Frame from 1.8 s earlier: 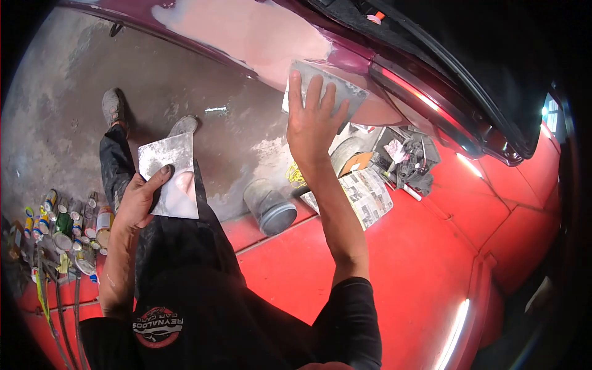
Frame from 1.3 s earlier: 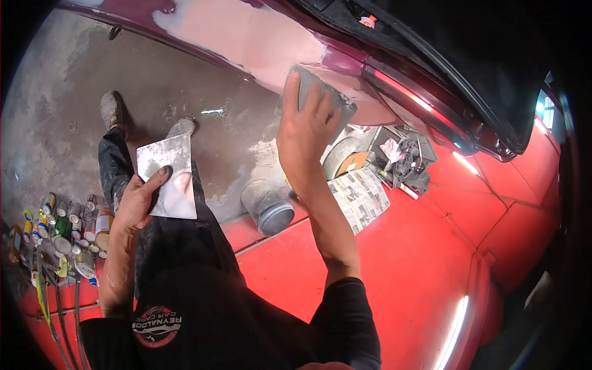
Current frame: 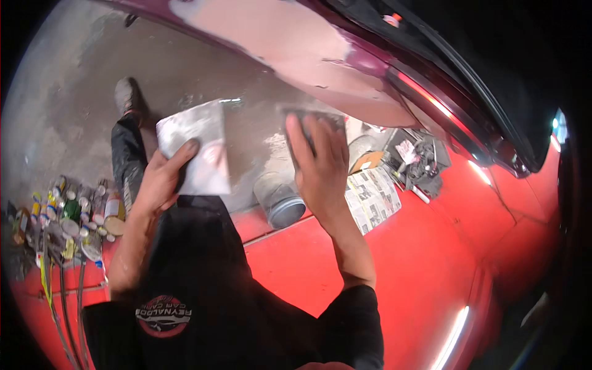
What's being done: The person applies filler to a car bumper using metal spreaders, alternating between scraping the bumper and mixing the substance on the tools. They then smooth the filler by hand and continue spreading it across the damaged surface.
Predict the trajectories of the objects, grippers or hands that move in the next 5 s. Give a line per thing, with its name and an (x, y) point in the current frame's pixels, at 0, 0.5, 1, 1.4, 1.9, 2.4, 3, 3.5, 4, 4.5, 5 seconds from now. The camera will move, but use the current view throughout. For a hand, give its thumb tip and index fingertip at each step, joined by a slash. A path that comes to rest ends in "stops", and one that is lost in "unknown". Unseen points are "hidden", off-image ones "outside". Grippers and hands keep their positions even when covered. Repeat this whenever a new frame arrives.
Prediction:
shiny metal spreader: (195, 150) (220, 161) (190, 151) (191, 150) (186, 152) (184, 155) (184, 156) (181, 162) (208, 156) (243, 157) (202, 142)
dark gray metal spreader: (314, 137) (282, 177) (347, 99) (347, 92) (346, 95) (338, 110) (334, 105) (328, 120) (284, 196) (307, 198) (353, 137)
left hand: (192, 145)/(198, 140) (223, 142)/(228, 135) (189, 142)/(196, 137) (189, 142)/(196, 136) (183, 145)/(190, 138) (182, 147)/(188, 141) (182, 149)/(188, 143) (181, 152)/(187, 149) (202, 151)/(211, 136) (252, 145)/(250, 145) (205, 131)/(206, 122)
right hand: (299, 150)/(292, 121) (276, 203)/(253, 188) (318, 105)/(318, 78) (320, 99)/(318, 71) (319, 101)/(320, 73) (316, 114)/(315, 86) (312, 112)/(311, 83) (308, 126)/(317, 92) (283, 208)/(266, 188) (301, 218)/(291, 202) (336, 146)/(337, 118)

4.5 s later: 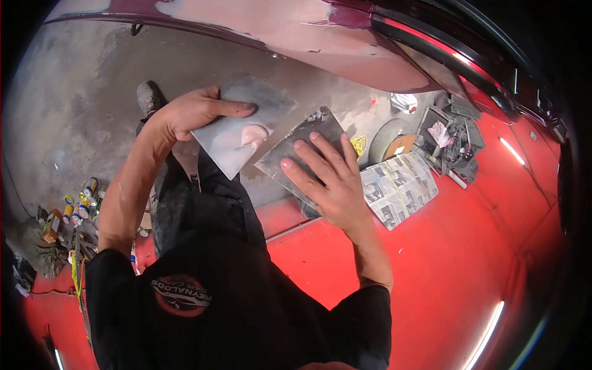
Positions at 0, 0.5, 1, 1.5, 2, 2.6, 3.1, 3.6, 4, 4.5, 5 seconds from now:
shiny metal spreader: (240, 125) (203, 118) (214, 145) (213, 147) (214, 148) (216, 149) stops
dark gray metal spreader: (305, 157) (353, 93) (355, 64) (360, 62) (368, 74) (375, 70) (377, 71) (370, 69) (351, 70) (338, 71) (364, 68)
left hand: (246, 111)/(248, 114) (203, 106)/(207, 100) (215, 136)/(220, 132) (213, 139)/(220, 135) (214, 140)/(220, 135) (215, 141)/(220, 138) (218, 140)/(223, 137) stops
right hand: (302, 182)/(286, 162) (337, 106)/(330, 75) (330, 71)/(330, 43) (335, 71)/(335, 41) (345, 84)/(345, 53) (355, 76)/(356, 50) (358, 76)/(358, 50) (354, 76)/(349, 48) (329, 77)/(327, 51) (317, 79)/(313, 52) (340, 73)/(339, 49)

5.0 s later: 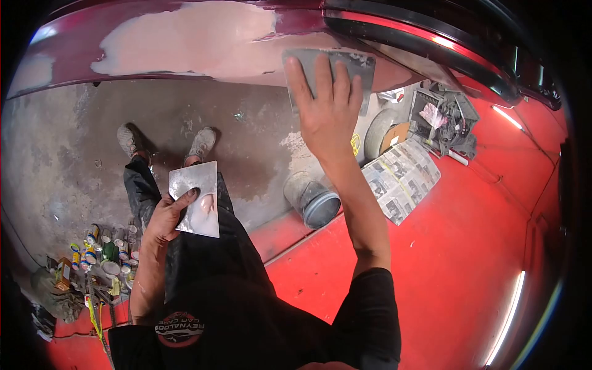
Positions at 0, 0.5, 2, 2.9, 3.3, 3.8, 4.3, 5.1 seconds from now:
shiny metal spreader: (195, 199) (197, 199) (299, 229) (361, 276) (312, 223) (201, 235) (91, 237) (105, 244)
dark gray metal spreader: (328, 81) (323, 81) (310, 232) (364, 283) (382, 222) (238, 192) (116, 195) (131, 207)
left hand: (194, 192)/(199, 183) (195, 191)/(198, 184) (301, 225)/(301, 212) (370, 286)/(351, 270) (316, 227)/(308, 200) (186, 238)/(193, 215) (72, 236)/(89, 218) (88, 243)/(102, 225)
right hand: (302, 94)/(294, 65) (298, 91)/(289, 62) (310, 238)/(310, 224) (342, 302)/(353, 297) (376, 238)/(381, 224) (398, 112)/(411, 112) (373, 75)/(392, 96) (399, 82)/(409, 97)

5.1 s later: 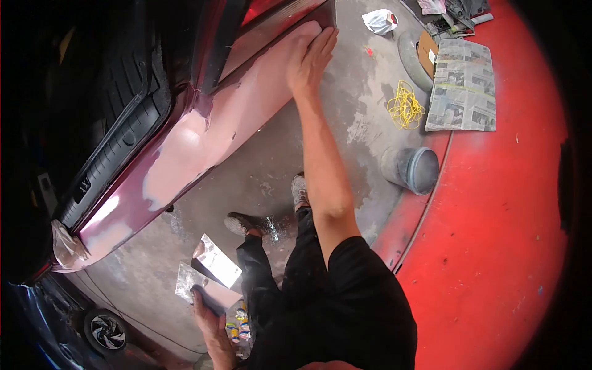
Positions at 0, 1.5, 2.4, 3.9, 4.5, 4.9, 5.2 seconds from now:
shiny metal spreader: (206, 290) (247, 263) (87, 178) (71, 145) (69, 144) (71, 145) (70, 139)
dark gray metal spreader: (216, 261) (258, 230) (352, 91) (289, 105) (294, 106) (296, 111) (280, 102)
left hand: (191, 291)/(202, 279) (234, 265)/(243, 251) (83, 190)/(82, 177) (65, 157)/(64, 144) (63, 159)/(62, 147) (65, 158)/(63, 148) (63, 153)/(64, 140)
right hand: (299, 36)/(332, 29) (253, 170)/(256, 127) (365, 99)/(352, 87) (304, 103)/(273, 112) (309, 107)/(278, 114) (308, 111)/(282, 116) (295, 98)/(265, 109)

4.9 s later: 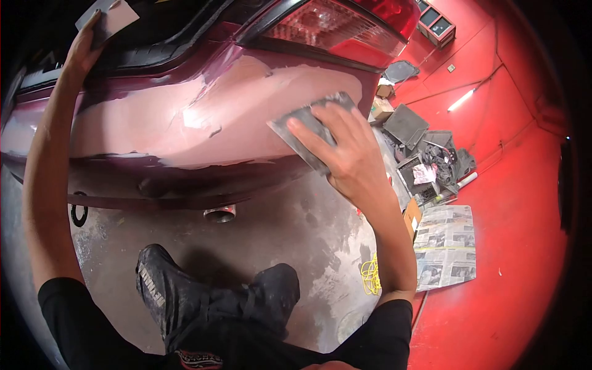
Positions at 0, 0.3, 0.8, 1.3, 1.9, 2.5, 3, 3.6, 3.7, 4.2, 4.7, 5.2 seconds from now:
dark gray metal spreader: (314, 131) (303, 107) (303, 161) (307, 111) (304, 140) (318, 114) (302, 152) (308, 107) (308, 108) (310, 162) (327, 101) (322, 107)
right hand: (326, 148)/(297, 123) (319, 120)/(284, 100) (310, 181)/(283, 155) (317, 125)/(289, 105) (311, 157)/(283, 139) (327, 125)/(303, 102) (308, 168)/(280, 149) (315, 118)/(291, 98) (316, 119)/(289, 98) (318, 177)/(291, 162) (339, 114)/(317, 87) (328, 123)/(307, 95)

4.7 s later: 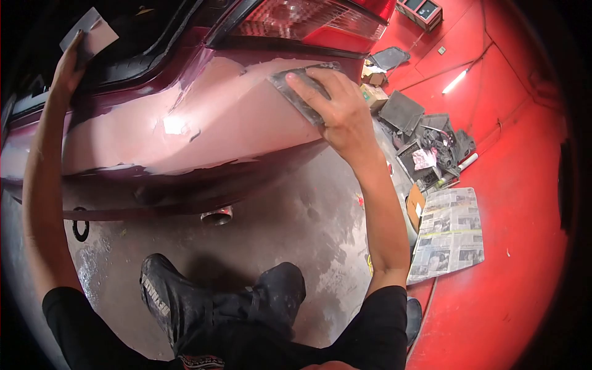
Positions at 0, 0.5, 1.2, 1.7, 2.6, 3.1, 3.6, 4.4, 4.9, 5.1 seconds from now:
shiny metal spreader: (89, 35) (89, 35) (88, 35) (90, 36) (90, 35) (88, 37) (89, 36) (91, 36) (79, 44) (50, 167)
dark gray metal spreader: (306, 92) (302, 98) (327, 146) (290, 120) (304, 93) (293, 153) (318, 103) (298, 170) (338, 124) (312, 89)
left hand: (82, 32)/(90, 32) (81, 33)/(89, 34) (80, 32)/(89, 33) (83, 32)/(90, 34) (83, 32)/(90, 35) (81, 33)/(90, 33) (82, 32)/(89, 33) (83, 31)/(91, 32) (67, 40)/(73, 36) (30, 177)/(44, 150)
right hand: (322, 104)/(293, 78) (311, 114)/(284, 87) (330, 157)/(311, 136) (301, 135)/(267, 108) (319, 107)/(288, 77) (298, 165)/(273, 148) (328, 114)/(310, 84) (302, 180)/(284, 162) (347, 138)/(344, 107) (330, 100)/(309, 72)

